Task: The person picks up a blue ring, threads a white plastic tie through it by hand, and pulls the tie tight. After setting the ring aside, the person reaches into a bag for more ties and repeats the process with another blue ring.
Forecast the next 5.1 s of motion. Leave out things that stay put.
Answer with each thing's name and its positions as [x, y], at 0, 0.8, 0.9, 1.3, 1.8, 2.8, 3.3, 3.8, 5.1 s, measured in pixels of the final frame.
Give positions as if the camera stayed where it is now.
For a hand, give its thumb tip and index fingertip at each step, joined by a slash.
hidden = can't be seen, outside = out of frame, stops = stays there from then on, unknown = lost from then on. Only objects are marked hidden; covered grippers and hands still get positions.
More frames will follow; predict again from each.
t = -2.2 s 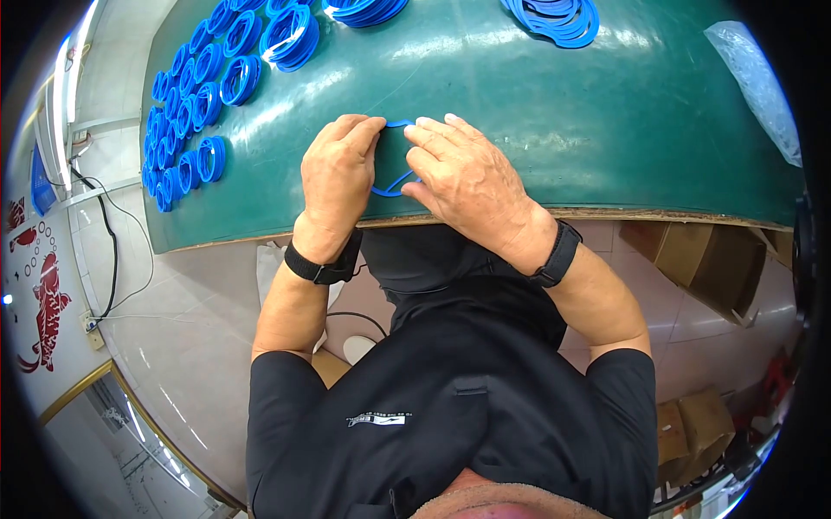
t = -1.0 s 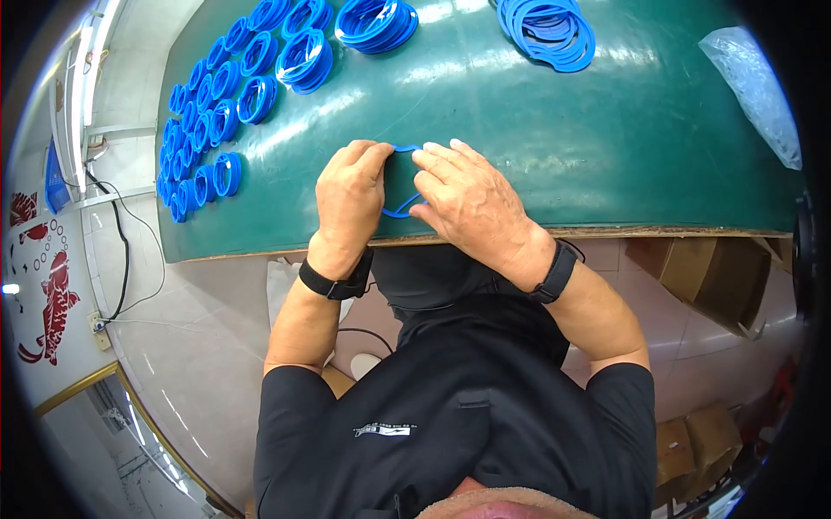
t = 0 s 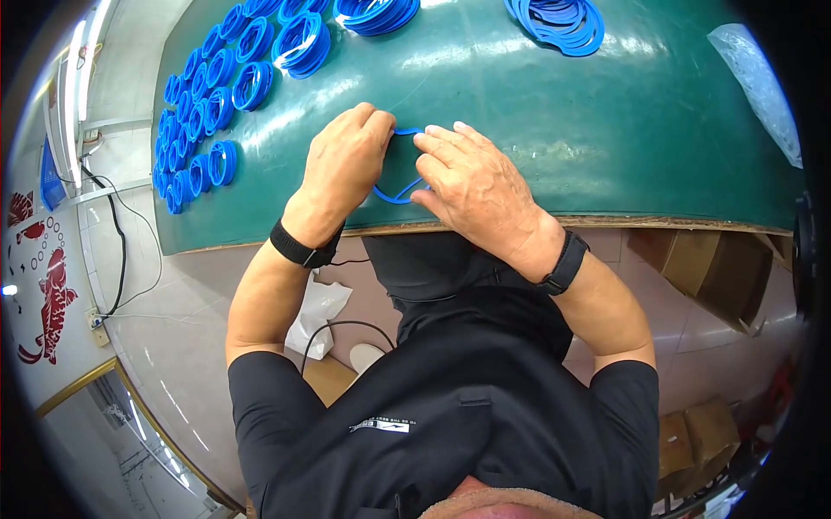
blue plastic ring: [404, 166] [406, 166] [405, 166] [402, 167] [401, 166] [399, 166] [396, 164] [394, 162] [387, 156]
thin translucent plastic strip: hidden hidden hidden hidden [403, 153] [385, 183] [371, 197] [357, 210] [329, 210]
left hand: [388, 135]/[389, 130] [386, 137]/[385, 131] [384, 138]/[385, 132] [379, 143]/[381, 134] [381, 159]/[387, 154] [359, 189]/[360, 184] [351, 208]/[349, 204] [335, 228]/[332, 223] [289, 235]/[289, 228]
right hand: [421, 196]/[426, 171] [421, 196]/[426, 170] [421, 195]/[424, 166] [421, 195]/[415, 156] [422, 197]/[412, 145] [418, 197]/[414, 133] stops

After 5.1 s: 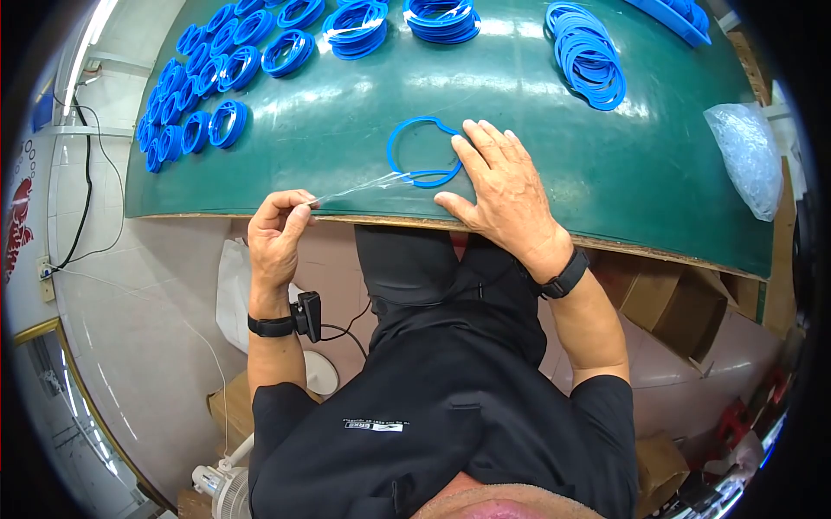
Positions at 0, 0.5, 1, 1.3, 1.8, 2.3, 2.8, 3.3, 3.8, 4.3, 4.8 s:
blue plastic ring: [425, 152] [424, 146] [427, 151] [427, 151] [427, 151] [427, 151] [427, 151] [427, 151] [428, 145] [398, 189] [353, 192]
thin translucent plastic strip: [353, 191] [336, 178] [314, 202] [395, 173] [483, 172] [745, 197] hidden hidden hidden hidden hidden
left hand: [304, 207]/[306, 200] [284, 193]/[287, 186] [283, 189]/[285, 180] [366, 171]/[368, 156] [443, 177]/[447, 158] [411, 173]/[413, 157] [412, 175]/[412, 160] [413, 175]/[412, 159] [428, 185]/[423, 163] [392, 233]/[394, 215] [353, 223]/[354, 215]
right hand: [443, 195]/[458, 138] [442, 195]/[457, 139] [443, 192]/[455, 137] [397, 234]/[400, 178] [495, 193]/[497, 194] [746, 187]/[744, 194] [760, 176]/[763, 186] [769, 201]/[768, 195] [677, 190]/[679, 176] [546, 196]/[547, 180] [543, 195]/[545, 181]

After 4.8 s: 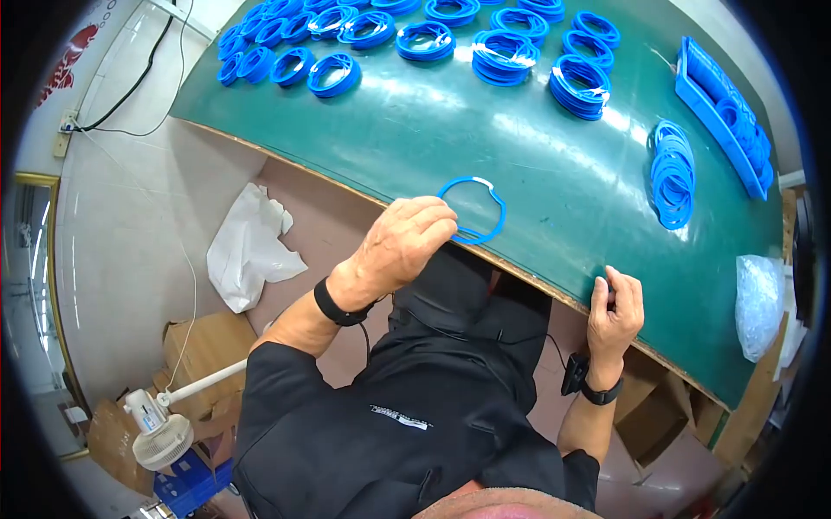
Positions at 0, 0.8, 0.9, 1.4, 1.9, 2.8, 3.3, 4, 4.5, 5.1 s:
blue plastic ring: [469, 211] [330, 67] [332, 66] [334, 69] stops
blue plastic ring: hidden hidden hidden hidden hidden [672, 192] [672, 190] [677, 202] [666, 222] [561, 237]
left hand: [442, 235]/[450, 229] [329, 85]/[325, 78] [330, 86]/[325, 79] [332, 88]/[326, 82] [330, 87]/[326, 75] [490, 205]/[492, 192] [491, 203]/[492, 192] [493, 205]/[492, 194] [492, 204]/[492, 192] [534, 225]/[536, 204]
right hand: [602, 280]/[609, 269] [601, 278]/[607, 266] [601, 277]/[607, 265] [602, 277]/[607, 266] [602, 278]/[610, 267] [689, 207]/[696, 210] [686, 200]/[692, 210] [695, 204]/[696, 212] [688, 227]/[684, 232] [590, 255]/[592, 246]

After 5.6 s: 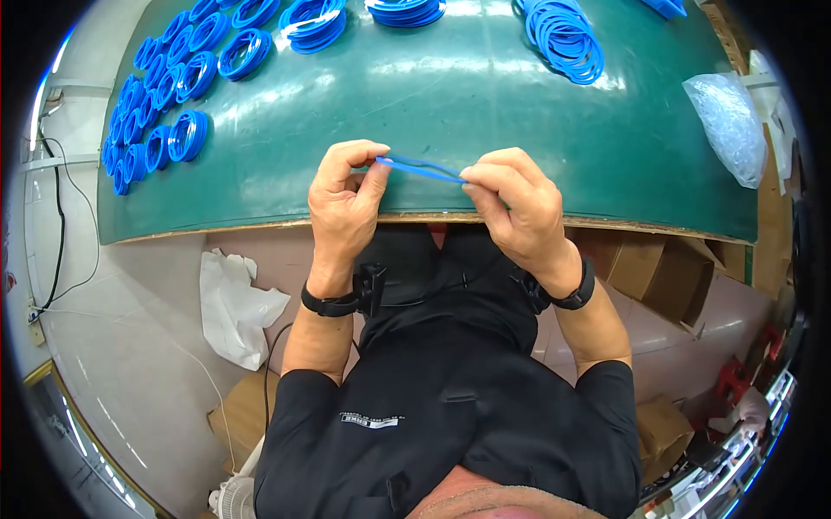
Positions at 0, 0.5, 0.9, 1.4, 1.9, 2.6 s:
blue plastic ring: [423, 169] [423, 163] [428, 159] [397, 154] [394, 159] [389, 161]
left hand: [386, 162]/[381, 149] [383, 158]/[377, 142] [388, 150]/[382, 136] [368, 136]/[365, 116] [358, 166]/[351, 151] [365, 144]/[369, 131]
right hand: [468, 182]/[467, 172] [466, 183]/[467, 170] [472, 172]/[477, 143] [452, 191]/[444, 160] [433, 214]/[421, 181] [420, 228]/[409, 189]

